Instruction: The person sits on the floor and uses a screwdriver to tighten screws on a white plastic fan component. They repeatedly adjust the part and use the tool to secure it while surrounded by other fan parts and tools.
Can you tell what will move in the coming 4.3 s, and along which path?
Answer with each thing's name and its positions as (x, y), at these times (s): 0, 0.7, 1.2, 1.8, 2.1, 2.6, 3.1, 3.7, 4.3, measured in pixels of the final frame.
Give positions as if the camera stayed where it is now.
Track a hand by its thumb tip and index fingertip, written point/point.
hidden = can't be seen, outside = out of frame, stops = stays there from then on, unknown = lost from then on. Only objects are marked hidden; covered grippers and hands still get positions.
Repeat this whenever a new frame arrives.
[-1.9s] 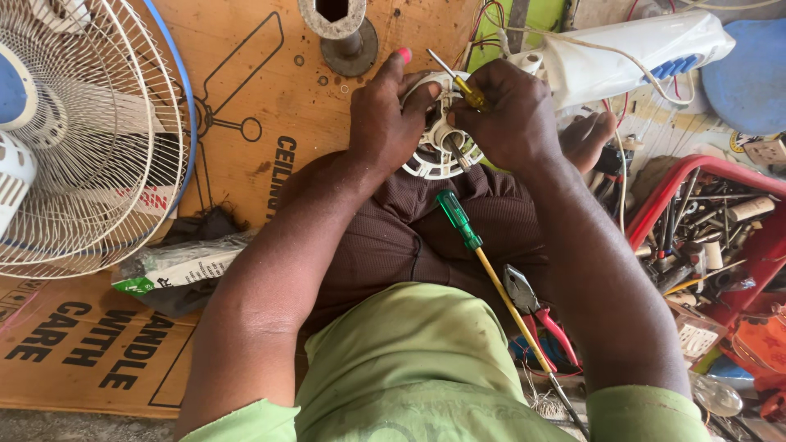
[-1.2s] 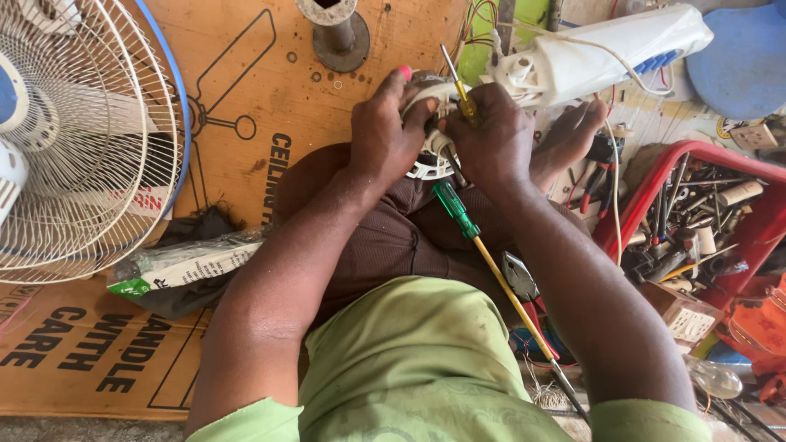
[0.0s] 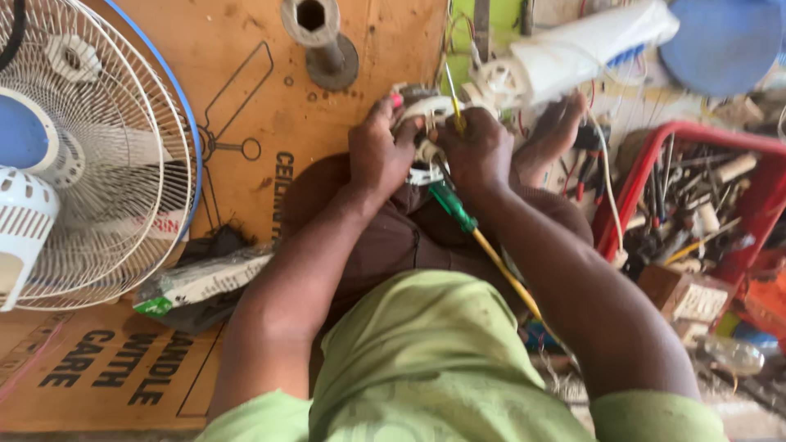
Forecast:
small yellow-handled screwdriver: (456, 108) (456, 171) (452, 166) (457, 162) (454, 170) (457, 164) (456, 161) (455, 162) (452, 167)
left hand: (418, 118)/(400, 94) (423, 142)/(406, 90) stops
right hand: (437, 136)/(455, 133) (462, 190)/(467, 167) (459, 178)/(464, 161) (461, 157)/(460, 185) (457, 159)/(463, 159) (465, 161)/(466, 182) (456, 154)/(462, 182) (462, 155)/(464, 180) (446, 172)/(450, 168)

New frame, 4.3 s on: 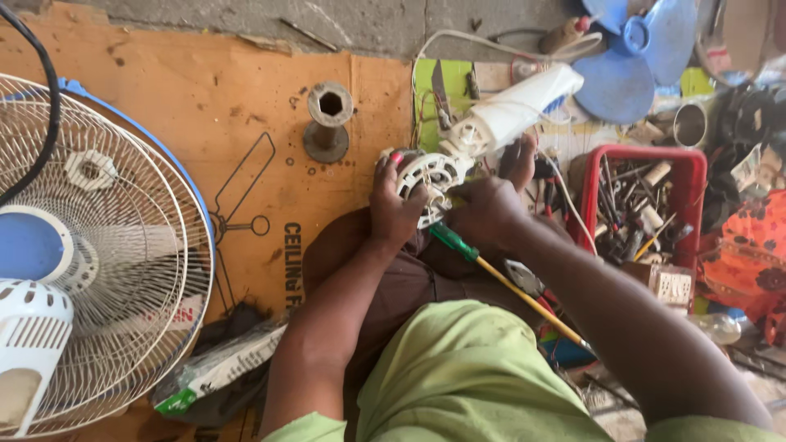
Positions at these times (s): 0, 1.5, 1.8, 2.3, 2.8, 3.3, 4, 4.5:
left hand: (422, 185)/(401, 152) (421, 193)/(395, 157) (414, 200)/(393, 163) (415, 202)/(390, 164) (418, 202)/(393, 163) (419, 201)/(392, 163) (411, 212)/(390, 165) (411, 210)/(392, 165)
right hand: (448, 204)/(450, 200) (460, 215)/(459, 206) (464, 193)/(459, 197) (469, 188)/(459, 197) (474, 182)/(460, 196) (467, 178)/(453, 194) (453, 205)/(466, 203) (448, 207)/(459, 204)

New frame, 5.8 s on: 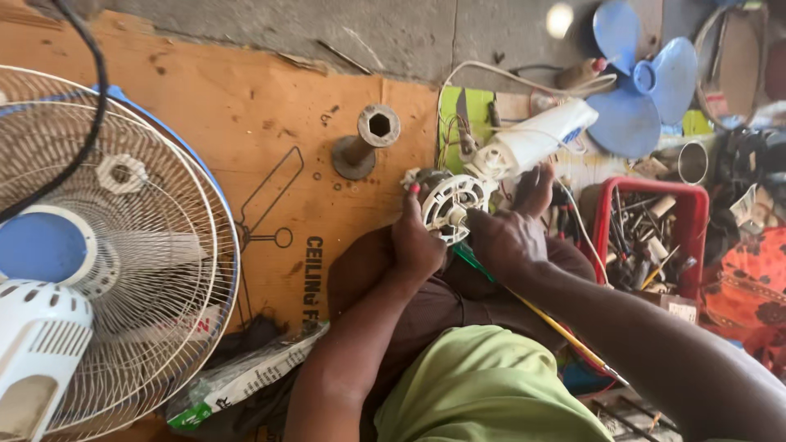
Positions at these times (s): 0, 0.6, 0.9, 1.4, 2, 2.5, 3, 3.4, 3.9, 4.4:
white fan motor with attached stand: (454, 207) (452, 211) (453, 210) (453, 212) (430, 219) (441, 207) (438, 201) (452, 199) (447, 192) (436, 180)
small yellow-handled screwdriver: hidden hidden hidden hidden (594, 227) (547, 277) hidden hidden hidden hidden
left hand: (441, 223)/(416, 181) (428, 227)/(416, 183) (434, 228)/(413, 184) (444, 226)/(418, 183) (430, 239)/(386, 196) (442, 222)/(405, 187) (437, 215)/(405, 190) (443, 211)/(418, 192) (425, 195)/(412, 189) (410, 177)/(410, 168)
right hand: (476, 232)/(477, 232) (475, 235)/(471, 225) (477, 231)/(475, 236) (470, 231)/(474, 228) (589, 241)/(588, 228) (550, 291)/(548, 283) (607, 239)/(603, 234) (507, 212)/(499, 202) (484, 232)/(475, 228) (489, 214)/(477, 209)

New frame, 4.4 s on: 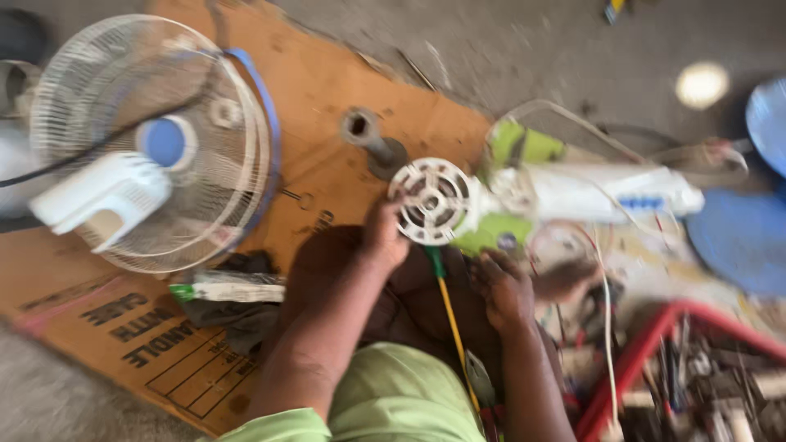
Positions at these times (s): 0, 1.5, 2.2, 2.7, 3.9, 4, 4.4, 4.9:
white fan motor with attached stand: (432, 201) (440, 189) (455, 186) (439, 211) (408, 209) stops
left hand: (404, 187)/(413, 181) (411, 171)/(404, 165) (428, 169)/(422, 174) (427, 186)/(436, 185) (404, 195)/(410, 181) (403, 193)/(411, 182) (397, 188)/(408, 182) (404, 187)/(417, 181)
right hand: (488, 261)/(484, 253) (484, 204)/(481, 201) (492, 196)/(497, 192) (513, 265)/(520, 258) (482, 291)/(491, 279) (480, 293)/(489, 281) (477, 303)/(492, 289) (408, 351)/(424, 329)

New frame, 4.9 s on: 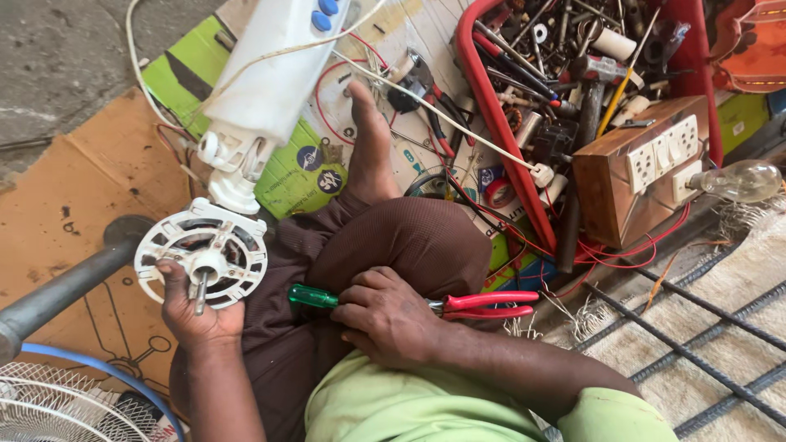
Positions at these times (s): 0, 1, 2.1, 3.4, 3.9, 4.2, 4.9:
white fan motor with attached stand: (203, 257) (220, 249) (231, 231) (237, 228) (234, 227) (235, 225) (241, 216)
left hand: (163, 264)/(180, 226) (171, 268)/(188, 233) (152, 262)/(194, 215) (184, 247)/(192, 229) (175, 244)/(195, 220) stops
right hand: (347, 343)/(335, 317) (344, 309)/(335, 298) (353, 288)/(345, 277) (361, 147)/(370, 132) (356, 160)/(361, 129) (330, 225)/(319, 212) (269, 240)/(272, 225)

